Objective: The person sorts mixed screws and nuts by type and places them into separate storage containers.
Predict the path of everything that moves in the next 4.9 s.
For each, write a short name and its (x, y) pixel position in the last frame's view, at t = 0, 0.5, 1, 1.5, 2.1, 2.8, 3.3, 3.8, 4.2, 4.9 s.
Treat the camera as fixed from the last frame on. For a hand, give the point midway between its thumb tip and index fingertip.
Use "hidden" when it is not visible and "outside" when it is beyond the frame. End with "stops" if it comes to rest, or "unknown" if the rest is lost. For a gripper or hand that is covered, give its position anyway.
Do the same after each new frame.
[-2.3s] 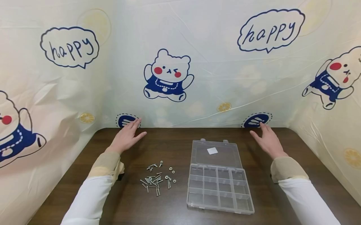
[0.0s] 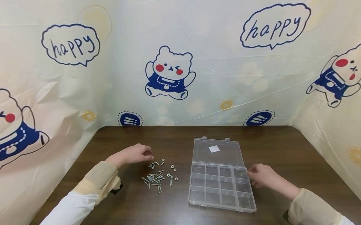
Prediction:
short silver screw: hidden hidden hidden hidden hidden hidden (164, 168) (166, 161) (171, 157) (189, 158)
left hand: (147, 157) (148, 162) (151, 166) (155, 170) (155, 171) (156, 171) (157, 170) (159, 162) (165, 158) (182, 159)
right hand: (243, 174) (242, 178) (242, 178) (243, 178) (243, 179) stops

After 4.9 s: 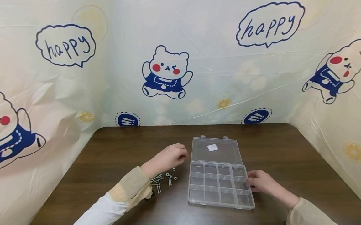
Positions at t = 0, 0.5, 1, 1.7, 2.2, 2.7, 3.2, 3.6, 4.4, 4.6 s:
short silver screw: (187, 157) (195, 161) (197, 165) (196, 166) stops
left hand: (180, 158) (189, 162) (191, 165) (189, 165) (181, 167) (173, 168) (166, 169) (159, 170) (148, 173) (147, 173)

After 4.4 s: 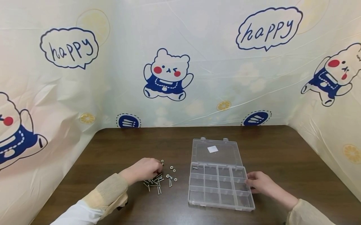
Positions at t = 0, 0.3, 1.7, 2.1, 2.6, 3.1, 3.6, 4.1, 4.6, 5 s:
short silver screw: hidden hidden (163, 168) (172, 168) (184, 162) (194, 161) (200, 163) (199, 165) (196, 168) (196, 168)
left hand: (149, 174) (148, 174) (154, 169) (163, 169) (175, 164) (186, 162) (193, 165) (192, 167) (184, 168) (175, 169)

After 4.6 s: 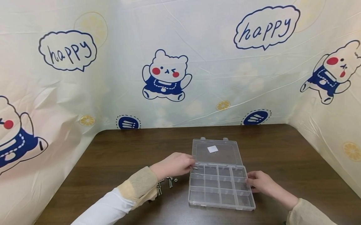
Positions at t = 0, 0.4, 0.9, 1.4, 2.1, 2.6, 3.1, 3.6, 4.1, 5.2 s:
long silver screw: hidden hidden hidden hidden hidden (160, 184) (167, 177) (175, 170) (184, 164) (199, 165)
left hand: (184, 168) (176, 170) (166, 174) (157, 183) (153, 185) (153, 185) (158, 178) (168, 170) (177, 164) (193, 165)

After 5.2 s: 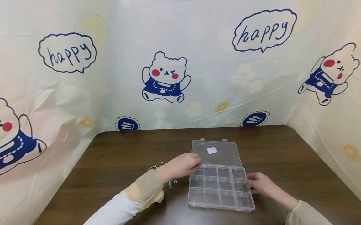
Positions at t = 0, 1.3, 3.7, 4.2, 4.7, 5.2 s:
long silver screw: hidden hidden (162, 183) (174, 174) (189, 166) (197, 167)
left hand: (192, 166) (170, 175) (155, 182) (167, 173) (182, 166) (189, 167)

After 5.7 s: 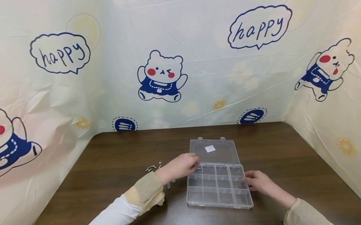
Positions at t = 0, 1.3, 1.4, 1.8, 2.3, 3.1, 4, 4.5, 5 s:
long silver screw: hidden hidden hidden hidden hidden (160, 179) (167, 173) (180, 166) (192, 169)
left hand: (191, 166) (170, 167) (169, 167) (164, 169) (157, 174) (153, 179) (162, 173) (175, 167) (185, 170)

